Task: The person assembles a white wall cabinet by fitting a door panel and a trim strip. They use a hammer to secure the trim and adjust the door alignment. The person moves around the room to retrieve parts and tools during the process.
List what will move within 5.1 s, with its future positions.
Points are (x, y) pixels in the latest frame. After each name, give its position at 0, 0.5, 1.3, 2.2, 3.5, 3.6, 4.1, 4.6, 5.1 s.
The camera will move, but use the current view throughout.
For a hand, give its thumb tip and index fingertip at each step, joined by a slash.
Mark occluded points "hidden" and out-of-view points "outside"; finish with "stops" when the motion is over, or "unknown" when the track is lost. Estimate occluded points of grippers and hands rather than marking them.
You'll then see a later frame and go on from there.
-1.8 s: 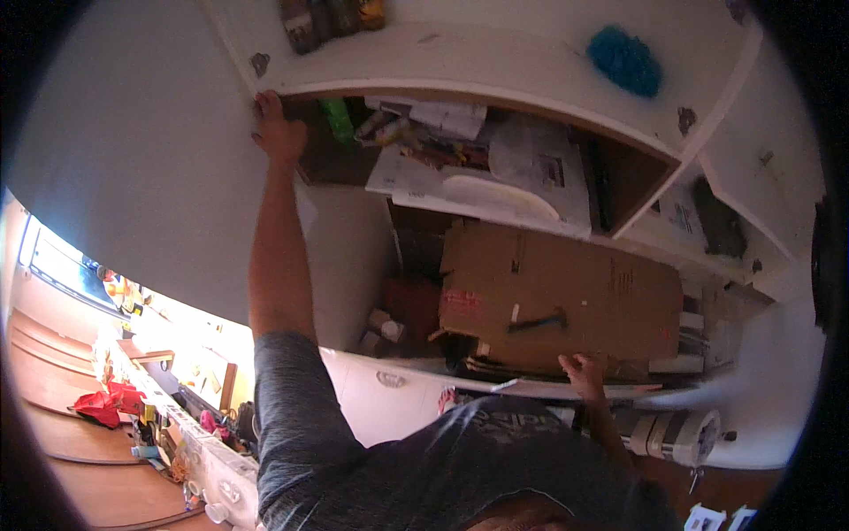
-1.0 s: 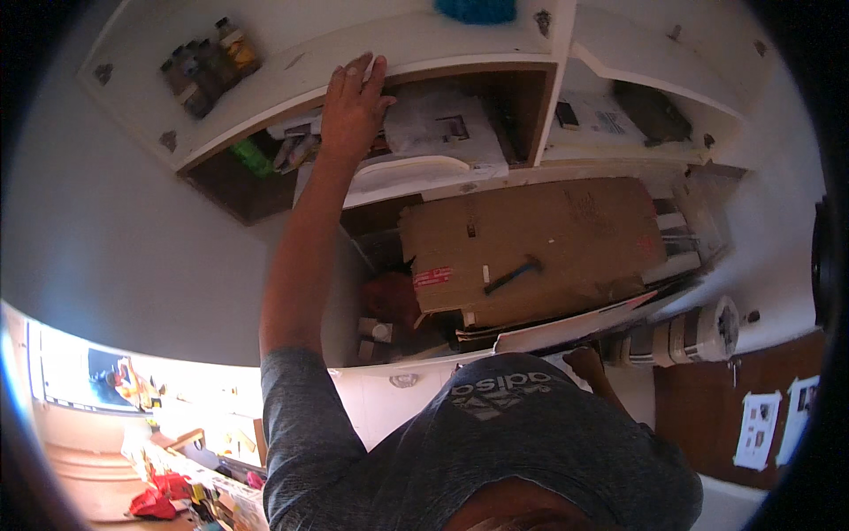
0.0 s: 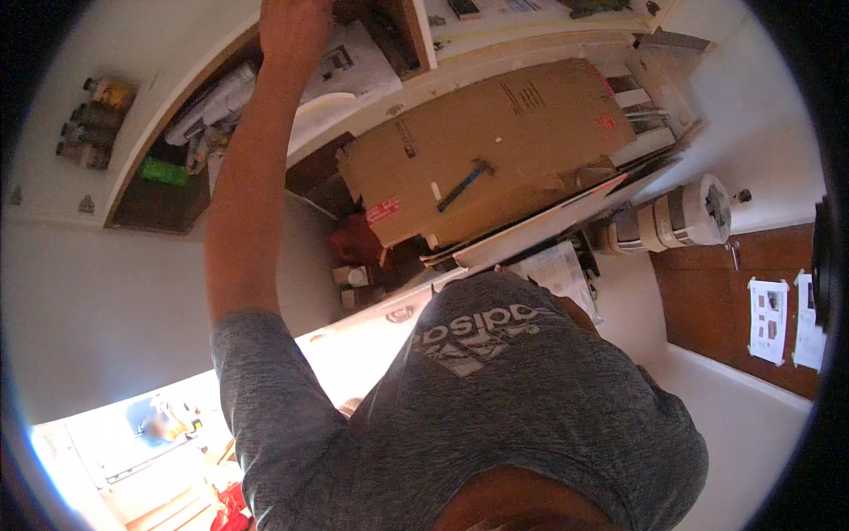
claw hammer with blue handle: (466, 183) (466, 183) (466, 183) (477, 193) (437, 4) (435, 1) (420, 5) (428, 4) (416, 3)
left hand: outside outside (408, 88)/(391, 70) (437, 199)/(425, 191) outside outside outside outside outside
right hand: (561, 320)/(564, 318) (573, 325)/(574, 322) (515, 197)/(521, 205) (468, 186)/(474, 194) (432, 26)/(431, 35) (430, 23)/(430, 31) (412, 21)/(415, 24) (421, 24)/(418, 30) (409, 20)/(411, 23)

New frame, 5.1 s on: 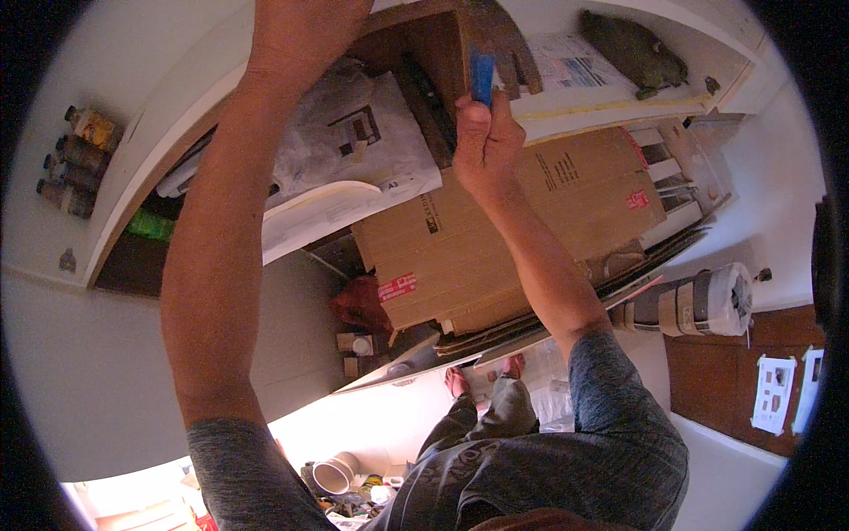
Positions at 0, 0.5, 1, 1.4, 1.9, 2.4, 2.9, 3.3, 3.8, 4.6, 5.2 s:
claw hammer with blue handle: (483, 77) (468, 76) (457, 79) (451, 77) (445, 80) (446, 81) (458, 84) (457, 85) (444, 83) (422, 89) (414, 94)
left hand: outside outside outside outside outside outside outside outside (301, 28)/(286, 29) (309, 26)/(300, 28) (298, 31)/(289, 33)
right hand: (469, 102)/(466, 100) (457, 101)/(463, 101) (447, 102)/(458, 108) (448, 100)/(451, 99) (434, 102)/(451, 108) (442, 107)/(447, 101) (461, 115)/(449, 115) (459, 120)/(447, 119) (444, 118)/(435, 121) (423, 112)/(432, 116) (413, 116)/(429, 124)

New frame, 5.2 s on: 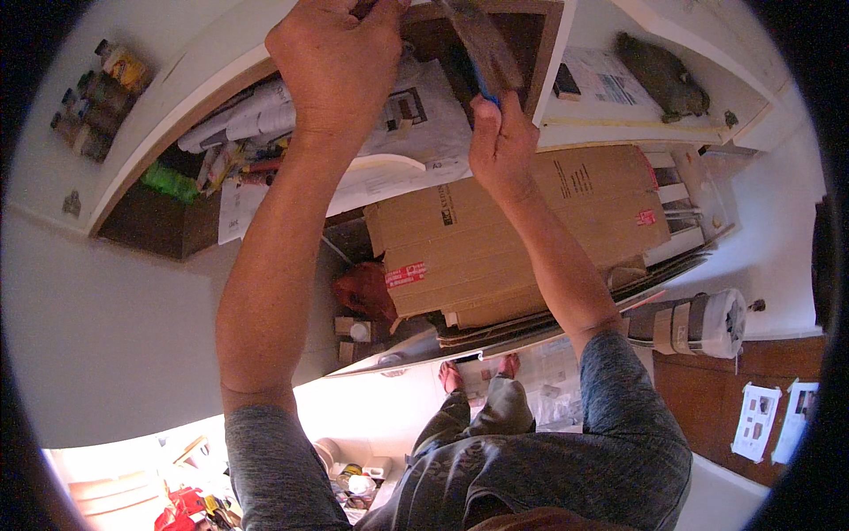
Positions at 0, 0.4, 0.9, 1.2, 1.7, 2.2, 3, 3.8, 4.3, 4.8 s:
claw hammer with blue handle: (486, 80) (481, 78) (468, 78) (459, 76) (455, 74) (442, 75) (428, 82) (419, 87) (412, 89) (397, 93)
small white block: hidden hidden (386, 6) (381, 7) (375, 8) (358, 12) (345, 17) (318, 26) (308, 30) (292, 36)
left hand: outside outside (368, 2)/(359, 3) (360, 4)/(352, 4) (356, 5)/(348, 5) (334, 11)/(326, 10) (325, 17)/(317, 15) (301, 27)/(292, 29) (289, 34)/(280, 36) (273, 41)/(265, 43)
right hand: (477, 100)/(486, 112) (464, 102)/(476, 110) (455, 103)/(470, 112) (450, 102)/(468, 112) (447, 100)/(465, 111) (439, 99)/(453, 102) (429, 100)/(442, 100) (414, 103)/(433, 103) (406, 105)/(425, 104) (388, 110)/(413, 110)

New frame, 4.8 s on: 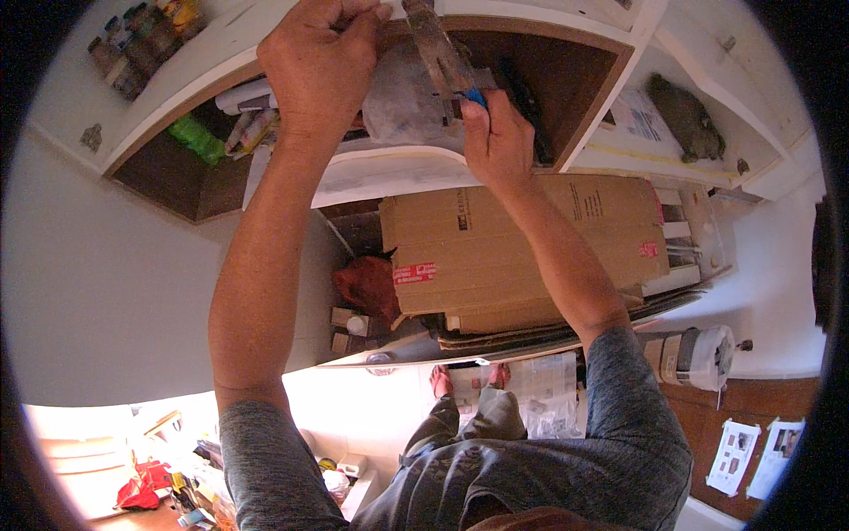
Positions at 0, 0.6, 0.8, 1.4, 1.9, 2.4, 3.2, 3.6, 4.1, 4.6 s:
claw hammer with blue handle: (467, 90) (506, 291) (508, 327) (593, 357) (619, 342) (612, 334) (600, 356) (594, 353) (585, 361) (590, 368)
small white block: (394, 11) (435, 269) (471, 318) (576, 365) (606, 354) (596, 354) (581, 376) (579, 375) hidden hidden
left hand: (375, 9)/(364, 9) (413, 286)/(417, 281) (465, 335)/(470, 327) (369, 68)/(374, 7) (500, 48)/(505, 7) (270, 86)/(278, 42) (174, 122)/(173, 102) (190, 97)/(186, 93) (182, 69)/(182, 78) (393, 45)/(378, 8)
right hand: (458, 105)/(478, 109) (453, 300)/(461, 283) (473, 332)/(478, 324) (575, 376)/(584, 375) (605, 361)/(608, 364) (600, 356)/(604, 354) (583, 380)/(586, 381) (582, 377)/(587, 378) (573, 388)/(574, 389) (576, 390)/(574, 399)

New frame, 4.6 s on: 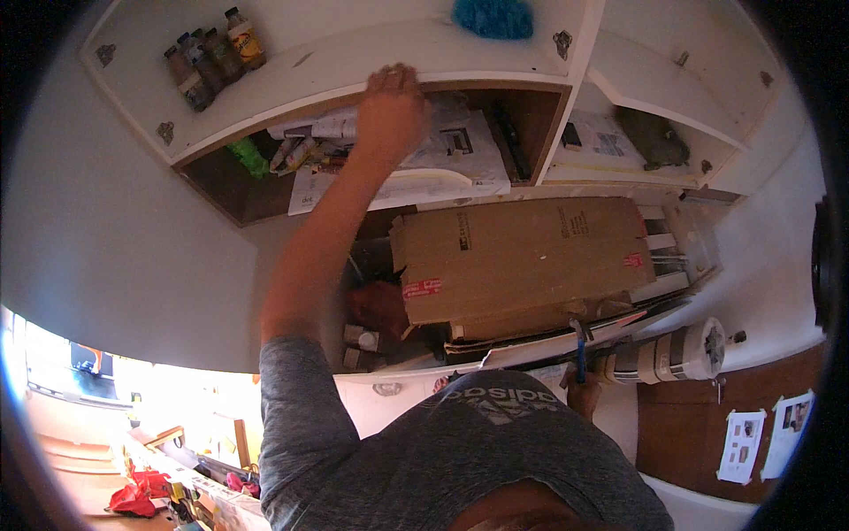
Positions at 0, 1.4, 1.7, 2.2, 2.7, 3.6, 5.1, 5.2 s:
claw hammer with blue handle: (581, 354) (586, 354) (584, 351) (581, 350) (581, 325) (576, 326) (460, 230) (468, 199)
small white block: hidden (572, 373) (571, 375) (572, 367) (571, 340) (566, 347) (361, 217) (326, 147)
left hand: (420, 97)/(411, 70) (461, 99)/(489, 75) (496, 94)/(518, 65) (453, 94)/(479, 67) (350, 108)/(374, 74) (187, 159)/(193, 136) (355, 228)/(351, 217) (310, 156)/(309, 147)
right hand: (570, 374)/(569, 383) (577, 370)/(578, 378) (576, 368)/(576, 376) (574, 369)/(576, 373) (573, 342)/(580, 343) (568, 348)/(578, 348) (470, 259)/(470, 264) (475, 233)/(477, 239)

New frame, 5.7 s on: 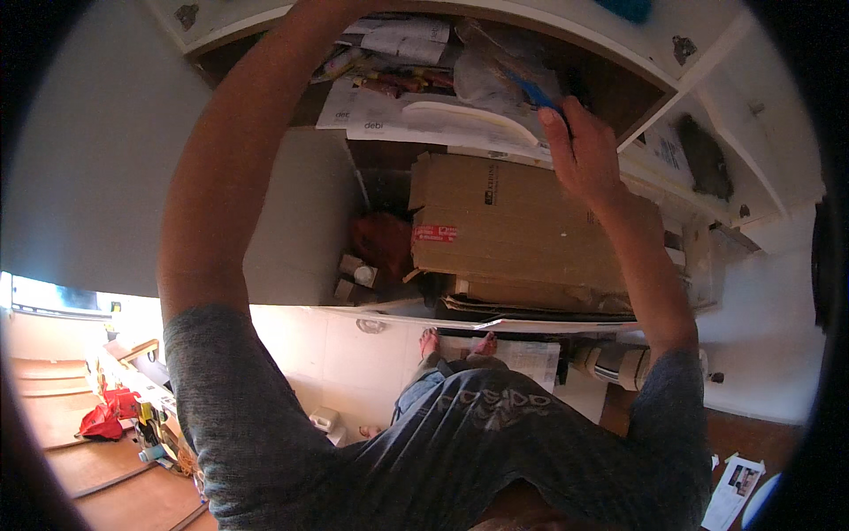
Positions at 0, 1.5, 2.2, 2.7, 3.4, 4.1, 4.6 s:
claw hammer with blue handle: (533, 93) (545, 46) (551, 79) (537, 73) (546, 77) (548, 75) (525, 63)
right hand: (540, 112)/(551, 115) (539, 65)/(552, 72) (554, 101)/(544, 98) (535, 86)/(540, 86) (547, 87)/(549, 84) (549, 88)/(553, 90) (529, 82)/(534, 79)

